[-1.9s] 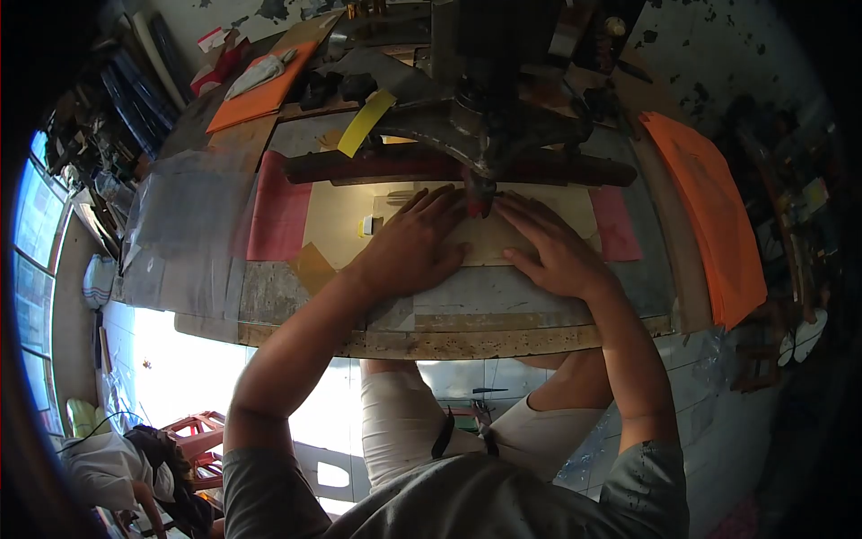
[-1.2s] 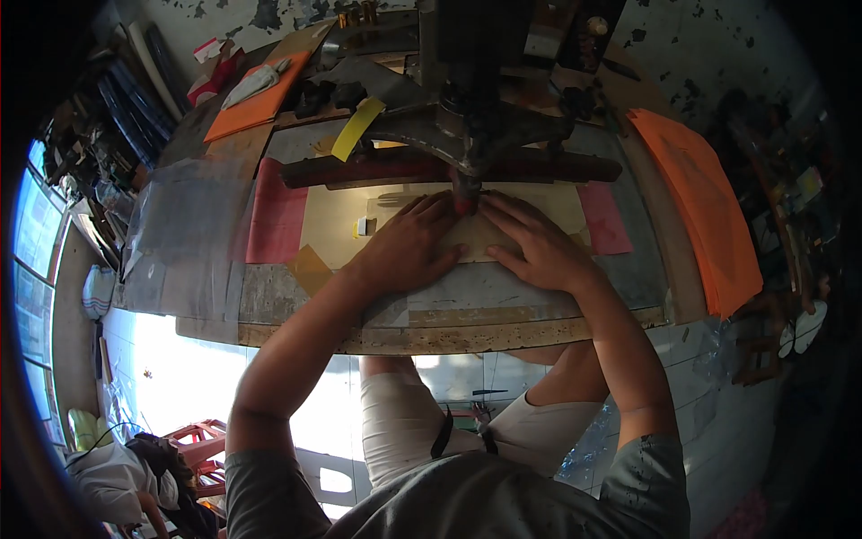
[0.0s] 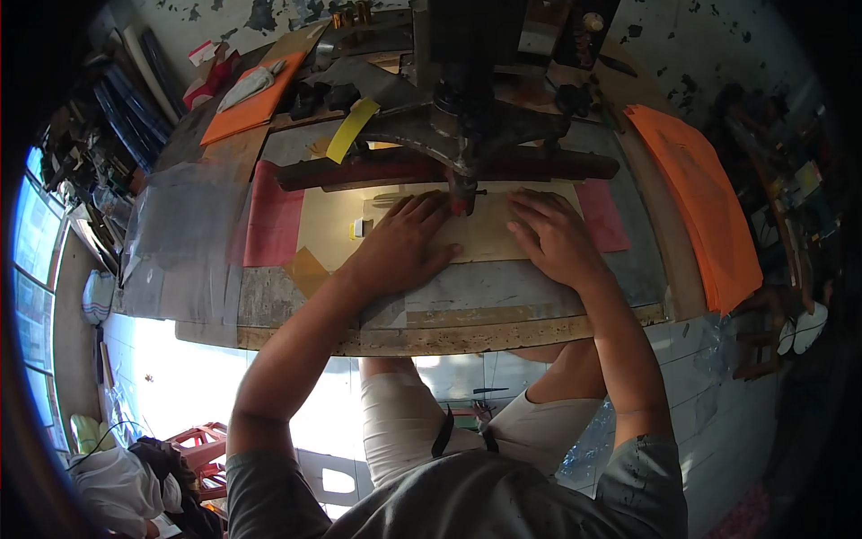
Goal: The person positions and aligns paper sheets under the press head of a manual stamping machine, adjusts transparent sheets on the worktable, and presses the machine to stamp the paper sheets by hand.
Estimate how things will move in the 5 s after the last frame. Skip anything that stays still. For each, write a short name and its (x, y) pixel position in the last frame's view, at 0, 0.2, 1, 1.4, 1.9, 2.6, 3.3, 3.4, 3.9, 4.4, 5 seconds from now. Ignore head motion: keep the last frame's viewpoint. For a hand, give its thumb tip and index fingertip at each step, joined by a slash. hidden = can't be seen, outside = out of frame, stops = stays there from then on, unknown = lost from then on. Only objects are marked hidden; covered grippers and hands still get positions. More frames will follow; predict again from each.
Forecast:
left hand: (456, 249)/(450, 206) (457, 250)/(449, 206) (462, 257)/(459, 207) (460, 252)/(457, 206) (446, 242)/(413, 198) (429, 233)/(392, 198) (451, 255)/(440, 205) (440, 256)/(426, 208) (432, 294)/(413, 236) (429, 283)/(413, 229) (394, 280)/(385, 233)
right hand: (513, 229)/(513, 202) (509, 229)/(511, 201) (488, 246)/(478, 206) (489, 246)/(478, 205) (502, 240)/(500, 204) (524, 220)/(529, 197) (524, 217)/(528, 207) (535, 219)/(541, 209) (516, 272)/(528, 225) (520, 255)/(526, 216) (548, 247)/(547, 219)

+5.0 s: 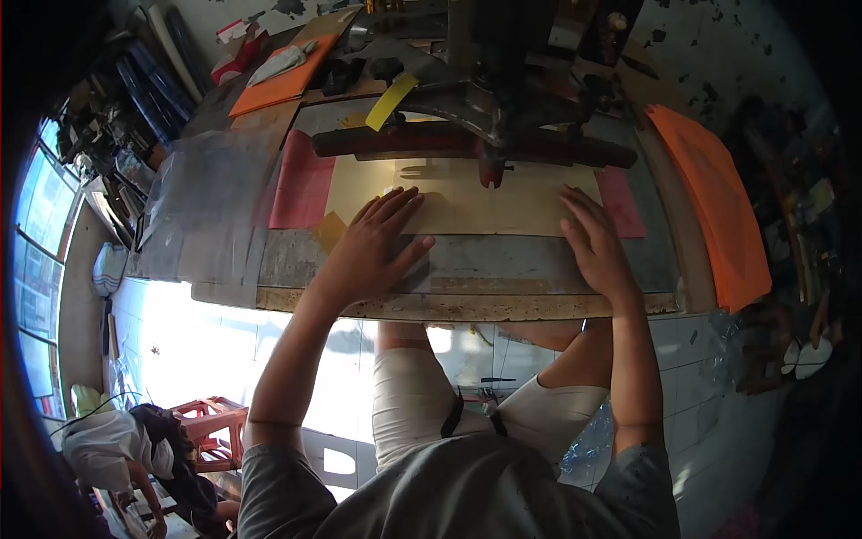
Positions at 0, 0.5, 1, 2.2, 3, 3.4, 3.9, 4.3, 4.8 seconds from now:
left hand: (423, 242)/(417, 199) (409, 242)/(402, 210) (410, 241)/(403, 210) (399, 240)/(399, 216) (380, 308)/(350, 297) stops
right hand: (571, 225)/(571, 199) (567, 226)/(568, 207) (568, 227)/(568, 207) (569, 229)/(569, 210) (588, 269)/(590, 254) stops

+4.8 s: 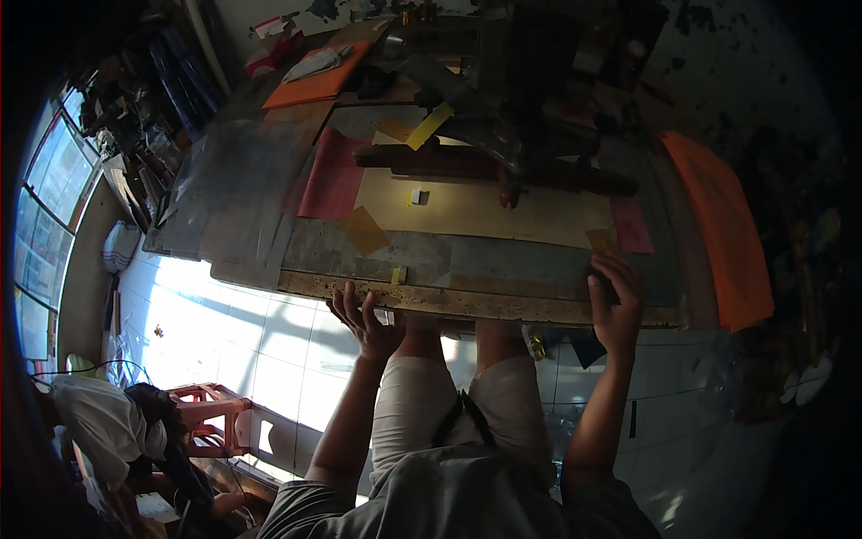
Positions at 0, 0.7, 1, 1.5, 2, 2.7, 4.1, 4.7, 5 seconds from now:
transparent plastic sheet: (509, 213) (509, 213) (509, 213) (509, 213) (509, 213) (511, 218) (518, 236) (515, 237) (507, 244)
left hand: (399, 302)/(370, 290) (399, 303)/(370, 290) (396, 305)/(372, 289) (396, 305)/(371, 287) (395, 308)/(371, 289) (451, 230)/(453, 205) (435, 197)/(442, 207) (440, 200)/(448, 212) (442, 203)/(451, 216)
right hand: (591, 279)/(595, 264) (563, 309)/(577, 271) (529, 338)/(536, 292) (551, 304)/(535, 283) (564, 326)/(550, 303) (575, 240)/(580, 214) (598, 226)/(596, 218) (585, 234)/(585, 220) (548, 260)/(548, 231)

